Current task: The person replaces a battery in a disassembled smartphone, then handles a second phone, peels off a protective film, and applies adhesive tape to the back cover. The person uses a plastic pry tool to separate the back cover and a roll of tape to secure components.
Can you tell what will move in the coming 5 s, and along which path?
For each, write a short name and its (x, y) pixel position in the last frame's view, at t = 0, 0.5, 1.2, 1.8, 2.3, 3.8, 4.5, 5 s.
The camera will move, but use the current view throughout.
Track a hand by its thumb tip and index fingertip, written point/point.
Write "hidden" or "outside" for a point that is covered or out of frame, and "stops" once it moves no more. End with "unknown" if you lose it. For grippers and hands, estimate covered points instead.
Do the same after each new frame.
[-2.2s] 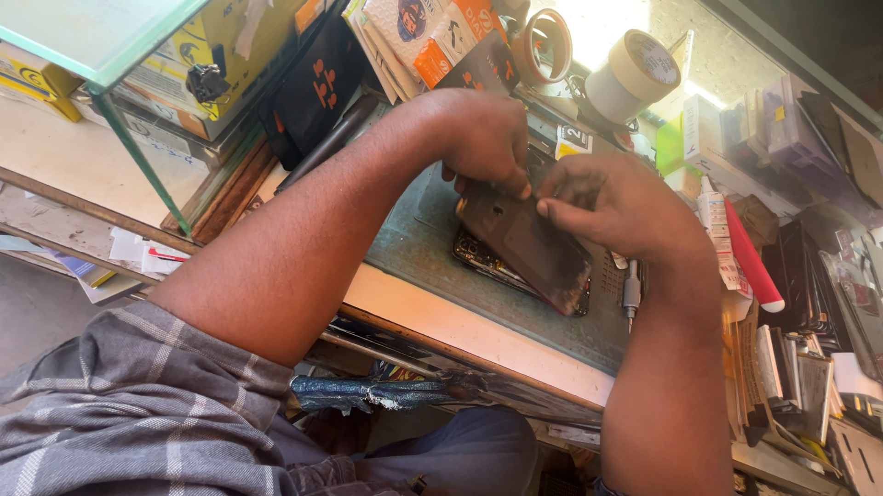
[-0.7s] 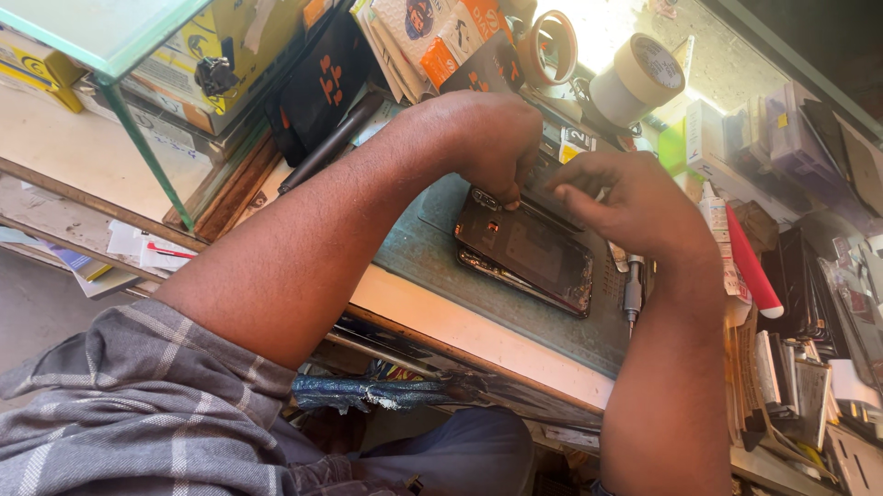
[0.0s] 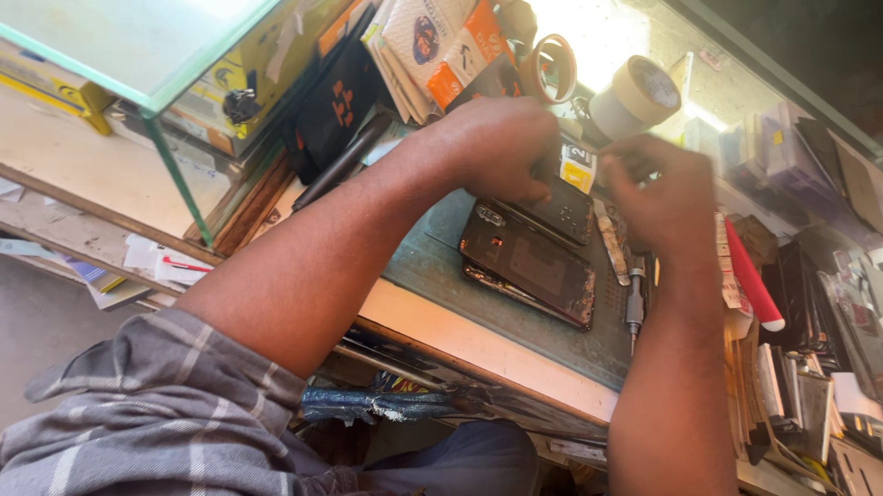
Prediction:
beige tape roll: (647, 91) (648, 100) (593, 142) (590, 113) (588, 97) stops
left hand: (535, 198)/(532, 182) (553, 174)/(541, 163) (567, 126)/(584, 114) (572, 139)/(590, 114) (576, 148)/(588, 127) (584, 148)/(596, 130) (583, 147)/(586, 134) (584, 145)/(583, 132)
right hand: (607, 161)/(609, 151) (637, 149)/(672, 96) (636, 151)/(627, 138) (593, 145)/(637, 120) (599, 136)/(632, 118) (608, 135)/(636, 120) stops

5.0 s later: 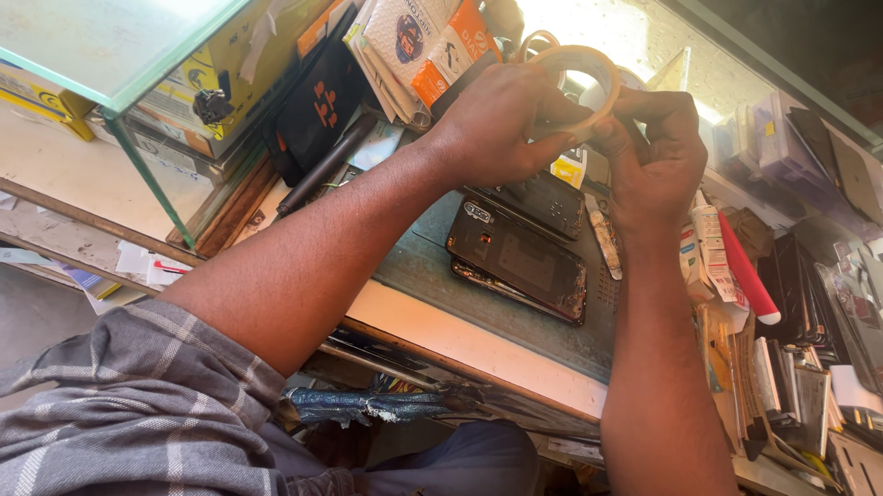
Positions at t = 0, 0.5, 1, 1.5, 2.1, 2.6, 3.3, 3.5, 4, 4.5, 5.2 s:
beige tape roll: (573, 92) (575, 96) (562, 99) (560, 108) (562, 114) (554, 116) (557, 126) (564, 123) (566, 105) (561, 133) (551, 121)
left hand: (574, 137)/(574, 123) (574, 136)/(578, 118) (559, 137)/(563, 109) (561, 143)/(583, 115) (562, 146)/(571, 118) (555, 150)/(556, 140) (560, 161)/(557, 147) (563, 158)/(575, 138) (559, 135)/(578, 103) (575, 150)/(579, 128) (568, 145)/(568, 118)
right hand: (599, 119)/(621, 107) (599, 128)/(623, 122) (609, 125)/(610, 115) (599, 133)/(610, 131) (603, 135)/(610, 121) (592, 140)/(598, 132) (592, 149)/(603, 142) (596, 147)/(607, 138) (601, 128)/(610, 113) (599, 141)/(609, 131) (613, 143)/(611, 145)

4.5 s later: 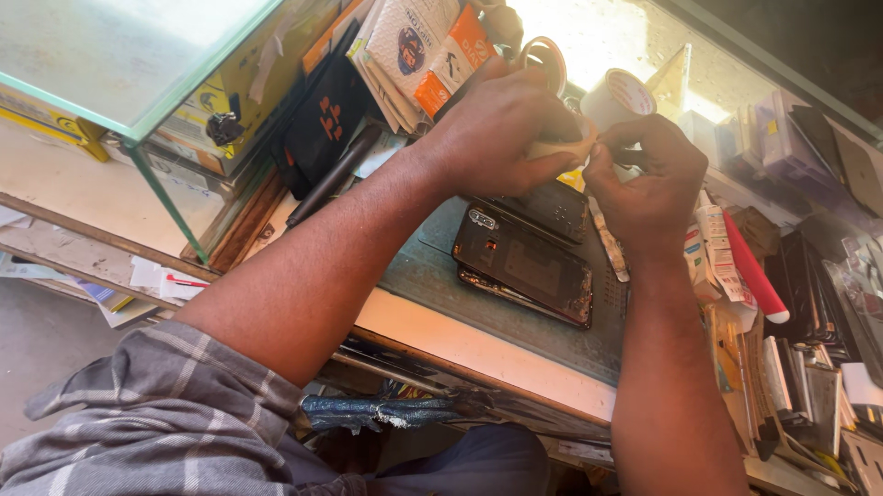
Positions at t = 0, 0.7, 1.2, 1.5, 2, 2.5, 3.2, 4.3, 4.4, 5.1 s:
beige tape roll: (559, 141) (549, 130) (552, 123) (568, 111) (568, 106) (568, 104) (548, 71) (575, 99) (577, 101) (569, 105)
small twisted scrap of tape: hidden (593, 142) (618, 141) (664, 149) hidden hidden hidden (422, 237) stops
left hand: (573, 157)/(576, 135) (566, 153)/(565, 126) (567, 146)/(576, 120) (564, 120)/(569, 105) (567, 112)/(567, 92) (565, 106)/(566, 90) (555, 77)/(555, 66) (569, 115)/(570, 93) (569, 120)/(574, 100) (573, 136)/(578, 116)
right hand: (597, 148)/(606, 138) (610, 150)/(608, 152) (634, 144)/(620, 139) (694, 119)/(666, 146) (653, 131)/(669, 146) (647, 121)/(647, 114) (630, 126)/(625, 123) (607, 126)/(636, 121) (603, 124)/(629, 121) (595, 131)/(616, 123)

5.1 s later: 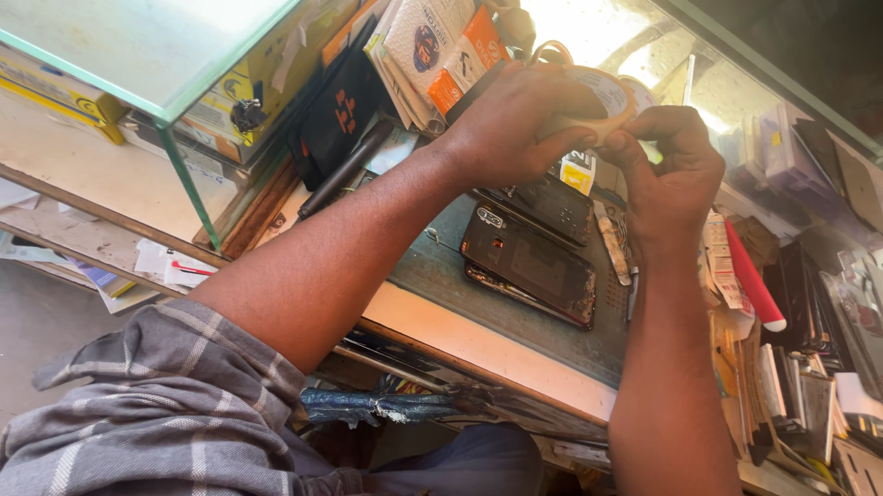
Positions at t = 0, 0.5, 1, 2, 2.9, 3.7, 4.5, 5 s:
beige tape roll: (586, 107) (593, 104) (594, 104) (592, 87) (586, 97) (577, 100) (578, 101) (559, 85)
left hand: (589, 139)/(595, 119) (598, 139)/(602, 114) (590, 131)/(601, 106) (582, 138)/(587, 105) (584, 142)/(588, 116) (580, 140)/(582, 124) (580, 138)/(593, 104) (558, 121)/(567, 95)
right hand: (612, 135)/(633, 128) (615, 134)/(640, 122) (607, 134)/(654, 112) (602, 131)/(629, 120) (598, 139)/(626, 125) (595, 141)/(624, 125) (602, 139)/(633, 136) (565, 395)/(521, 401)

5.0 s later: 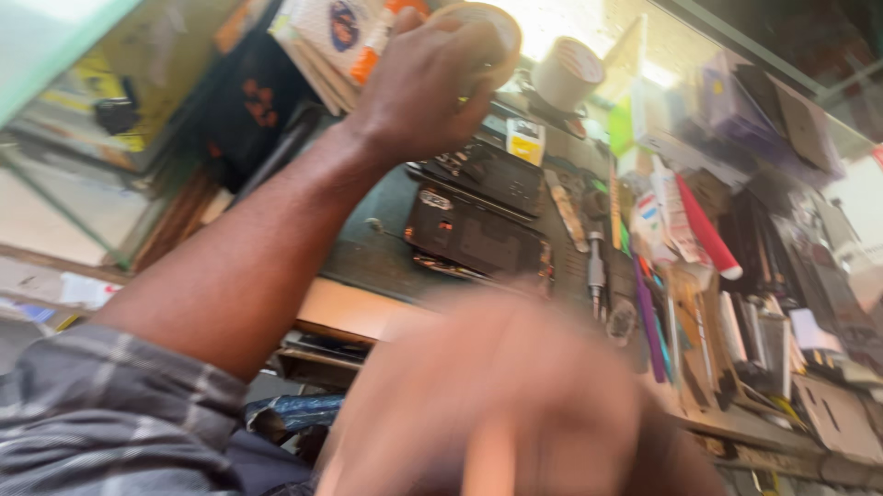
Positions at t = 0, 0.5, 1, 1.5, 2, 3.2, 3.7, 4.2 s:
beige tape roll: (477, 45) (489, 84) (487, 80) (511, 111) (517, 131) (537, 74) (510, 72) (501, 68)
smartphone in a dark blue case: hidden hidden (520, 313) (565, 167) (289, 77) (218, 112) stops
left hand: (484, 84)/(487, 55) (471, 110)/(485, 88) (482, 105)/(491, 78) (505, 151)/(523, 127) (526, 196)/(543, 153) (517, 102)/(525, 66) (515, 109)/(527, 71) (513, 110)/(519, 86)
right hand: (505, 364)/(468, 376) (573, 435)/(552, 437) (613, 422)/(545, 308) (511, 244)/(557, 176) (210, 192)/(285, 53) (611, 22)/(606, 33) (553, 100)/(560, 83) (545, 99)/(553, 87)

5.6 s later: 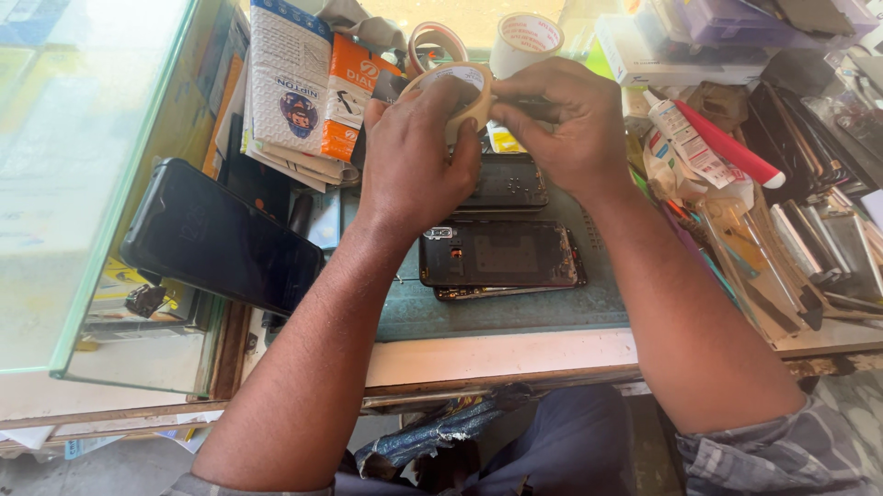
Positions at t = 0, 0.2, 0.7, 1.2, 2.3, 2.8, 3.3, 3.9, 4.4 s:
beige tape roll: (447, 102) (452, 99) (462, 118) (447, 115) (417, 120) (416, 107) (453, 133) outside (495, 29)
short strip of translucent tape: hidden hidden hidden (489, 122) (466, 112) (496, 84) (508, 11) hidden hidden
left hand: (467, 125)/(463, 89) (472, 129)/(469, 93) (480, 141)/(478, 102) (467, 125)/(467, 100) (449, 102)/(446, 107) (410, 79)/(411, 80) (480, 120)/(465, 117) (456, 108)/(449, 92) (413, 58)/(414, 33)
right hand: (498, 112)/(498, 88) (502, 103)/(503, 92) (519, 118)/(522, 114) (502, 123)/(516, 120) (481, 117)/(490, 112) (514, 82)/(521, 82) (502, 133)/(523, 32) (559, 25)/outside (514, 147)/(531, 73)

